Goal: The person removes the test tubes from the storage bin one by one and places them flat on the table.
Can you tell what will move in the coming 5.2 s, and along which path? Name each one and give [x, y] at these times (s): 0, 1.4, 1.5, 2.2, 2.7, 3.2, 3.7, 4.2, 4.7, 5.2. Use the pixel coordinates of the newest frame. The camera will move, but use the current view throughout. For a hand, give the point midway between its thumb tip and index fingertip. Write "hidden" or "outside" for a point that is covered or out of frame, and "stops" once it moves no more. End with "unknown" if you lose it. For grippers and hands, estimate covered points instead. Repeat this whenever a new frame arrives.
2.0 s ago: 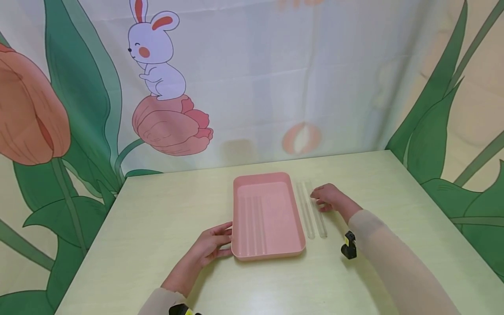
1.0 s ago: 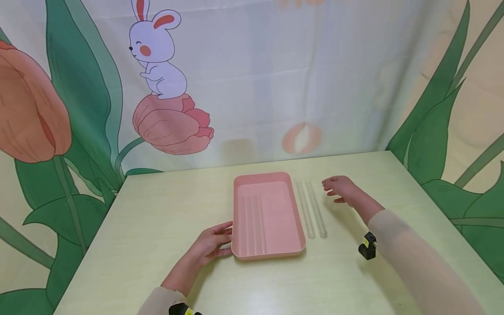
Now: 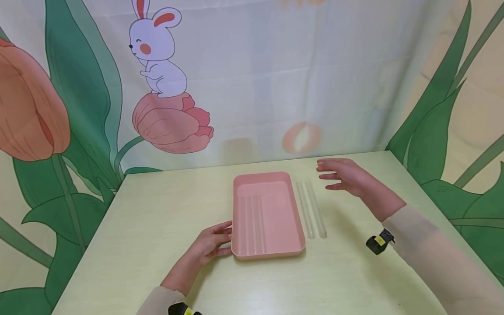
right hand: [305, 162] [268, 179] [267, 180] [260, 190] [256, 195] [254, 196] [253, 200] [252, 206] [255, 207] [254, 203]

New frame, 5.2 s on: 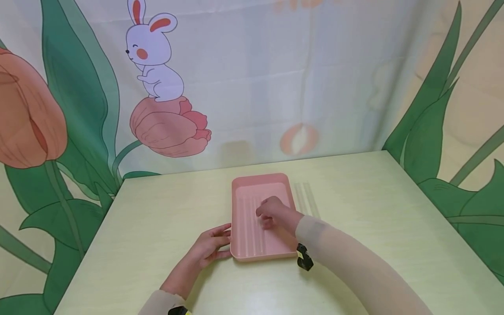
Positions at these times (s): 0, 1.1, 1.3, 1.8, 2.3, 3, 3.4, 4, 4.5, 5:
clear glass test tube: [259, 225] [261, 211] [262, 208] [273, 199] [294, 191] [323, 184] [333, 180] [333, 184] [329, 193] [324, 209]
right hand: [253, 204] [252, 191] [253, 187] [261, 173] [279, 167] [304, 163] [313, 161] [315, 168] [312, 176] [304, 187]

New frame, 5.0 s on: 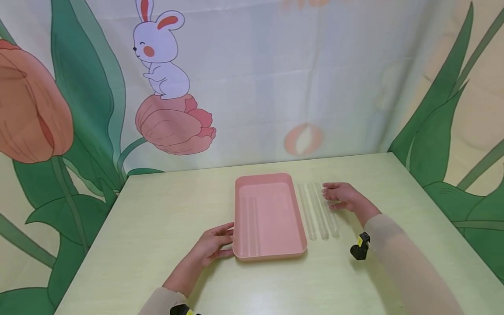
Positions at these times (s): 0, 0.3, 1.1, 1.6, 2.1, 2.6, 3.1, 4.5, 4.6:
clear glass test tube: [328, 208] [325, 209] [322, 211] [320, 211] [316, 212] [320, 210] stops
clear glass test tube: [318, 211] [318, 211] [315, 213] [312, 213] [302, 213] stops
right hand: [307, 186] [307, 187] [306, 191] [304, 191] [301, 191] [305, 188] [310, 172] [275, 166] [273, 169]

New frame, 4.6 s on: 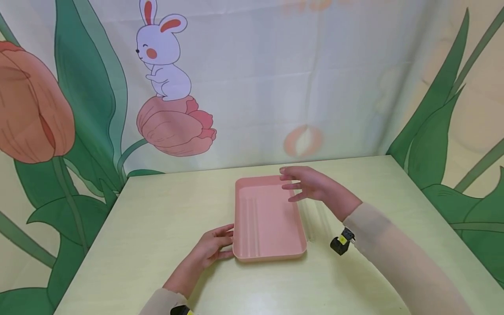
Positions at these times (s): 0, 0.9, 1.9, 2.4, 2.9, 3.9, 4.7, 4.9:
right hand: [273, 171] [257, 185] [251, 197] [250, 202] [248, 208] [250, 211] [250, 205] [250, 205]

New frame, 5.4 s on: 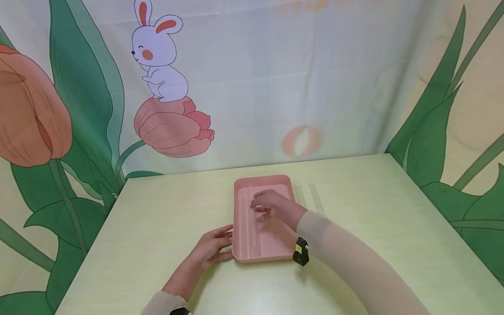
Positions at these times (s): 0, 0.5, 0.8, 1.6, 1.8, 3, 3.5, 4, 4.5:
clear glass test tube: [254, 219] [253, 209] [255, 202] [281, 194] [289, 191] [340, 181] [340, 186] [335, 200] [332, 207]
right hand: [246, 196] [245, 187] [248, 182] [269, 168] [276, 167] [319, 163] [321, 170] [316, 181] [312, 185]

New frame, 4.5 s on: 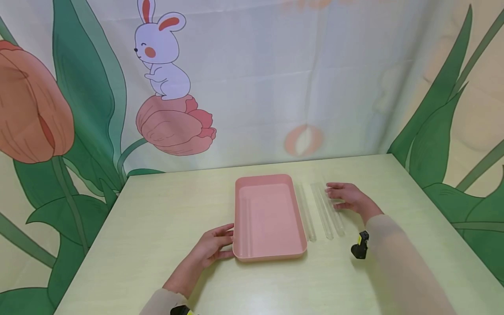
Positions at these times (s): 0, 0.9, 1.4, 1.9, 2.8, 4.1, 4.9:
clear glass test tube: [333, 207] [329, 209] [325, 209] [322, 210] stops
right hand: [314, 185] [310, 189] [307, 190] [306, 190] [305, 189] [306, 170] [286, 174]

